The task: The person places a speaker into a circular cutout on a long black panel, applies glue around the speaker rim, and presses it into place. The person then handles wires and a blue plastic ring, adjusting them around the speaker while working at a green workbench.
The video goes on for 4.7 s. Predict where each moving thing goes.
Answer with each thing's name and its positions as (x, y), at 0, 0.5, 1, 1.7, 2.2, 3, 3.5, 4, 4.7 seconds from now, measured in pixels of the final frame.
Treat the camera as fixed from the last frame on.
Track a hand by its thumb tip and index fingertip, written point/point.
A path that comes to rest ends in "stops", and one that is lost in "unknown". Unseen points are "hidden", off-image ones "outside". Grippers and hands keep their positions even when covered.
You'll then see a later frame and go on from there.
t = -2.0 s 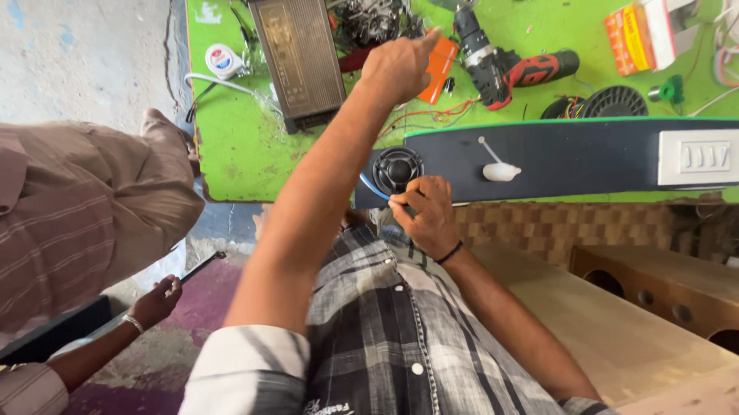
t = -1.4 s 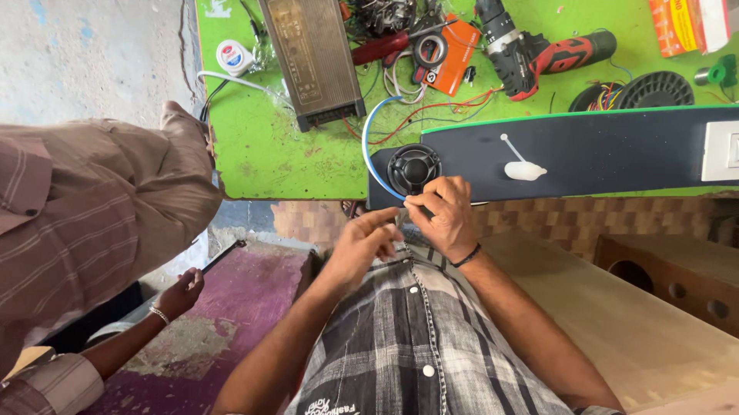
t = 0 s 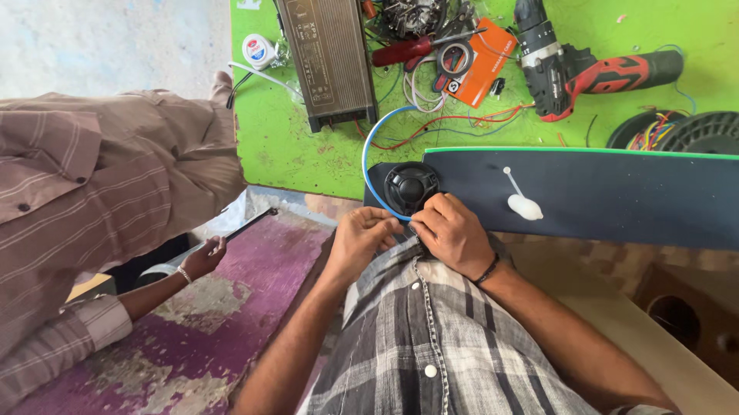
blue and white flexible strip: (365, 156) (362, 160) (364, 155) (372, 159) (377, 151) (374, 147) (377, 150) (379, 147) (377, 141)
left hand: (392, 219)/(395, 221) (393, 222)/(391, 224) (391, 225)/(381, 202) (385, 225)/(391, 214) (384, 218)/(393, 210) (379, 213)/(390, 205) (365, 200)/(389, 197) (374, 208)/(378, 201) (374, 208)/(384, 199)
right hand: (414, 225)/(417, 219) (411, 225)/(417, 221) (412, 229)/(419, 222) (411, 233)/(415, 228) (410, 235)/(414, 232) (400, 226)/(404, 238) (396, 228)/(399, 234) (395, 228)/(399, 226) (384, 223)/(393, 231)

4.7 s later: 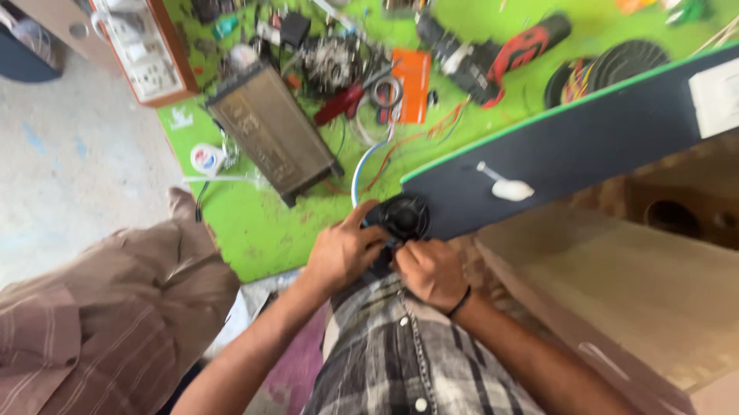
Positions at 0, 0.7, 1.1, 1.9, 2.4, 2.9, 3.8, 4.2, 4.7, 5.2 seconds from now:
blue and white flexible strip: (354, 188) (352, 187) (354, 194) (356, 200) (352, 208) (358, 211) (366, 201) stops
small white glue bottle: (512, 190) (512, 190) (512, 190) (512, 190) (512, 190) (521, 201) (423, 213) (419, 217) stops
left hand: (380, 249)/(385, 237) (384, 254)/(375, 251) (387, 263)/(387, 249) (392, 271)/(391, 252) (385, 255)/(387, 247) (388, 243)/(390, 246) (397, 235)/(397, 240) (396, 235)/(398, 242) stops
right hand: (396, 259)/(408, 263) (395, 254)/(402, 253) (395, 255)/(400, 249) (434, 259)/(436, 248) (500, 209)/(527, 161) (521, 217)/(500, 187) (433, 213)/(427, 191) (426, 219)/(421, 197) stops

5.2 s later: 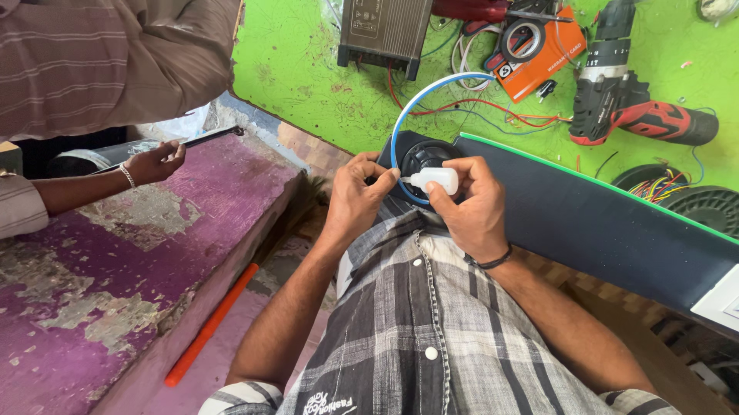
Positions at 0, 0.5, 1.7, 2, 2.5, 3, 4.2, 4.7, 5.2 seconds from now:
blue and white flexible strip: (400, 121) (398, 122) (399, 128) (397, 129) (394, 126) (401, 154) stops
small white glue bottle: (435, 180) (432, 179) (516, 206) (525, 211) (534, 216) stops
left hand: (396, 174)/(388, 183) (395, 174)/(386, 184) (408, 188)/(401, 175) (405, 185)/(399, 173) (402, 184)/(398, 177) (405, 179)/(402, 169) (404, 181)/(399, 162) (393, 195)/(393, 180) (392, 174)/(393, 159)
right hand: (430, 183)/(446, 166) (424, 181)/(441, 166) (516, 215)/(526, 193) (518, 217)/(531, 196) (532, 227)/(549, 198) (407, 149)/(382, 139) (432, 137)/(414, 131) stops

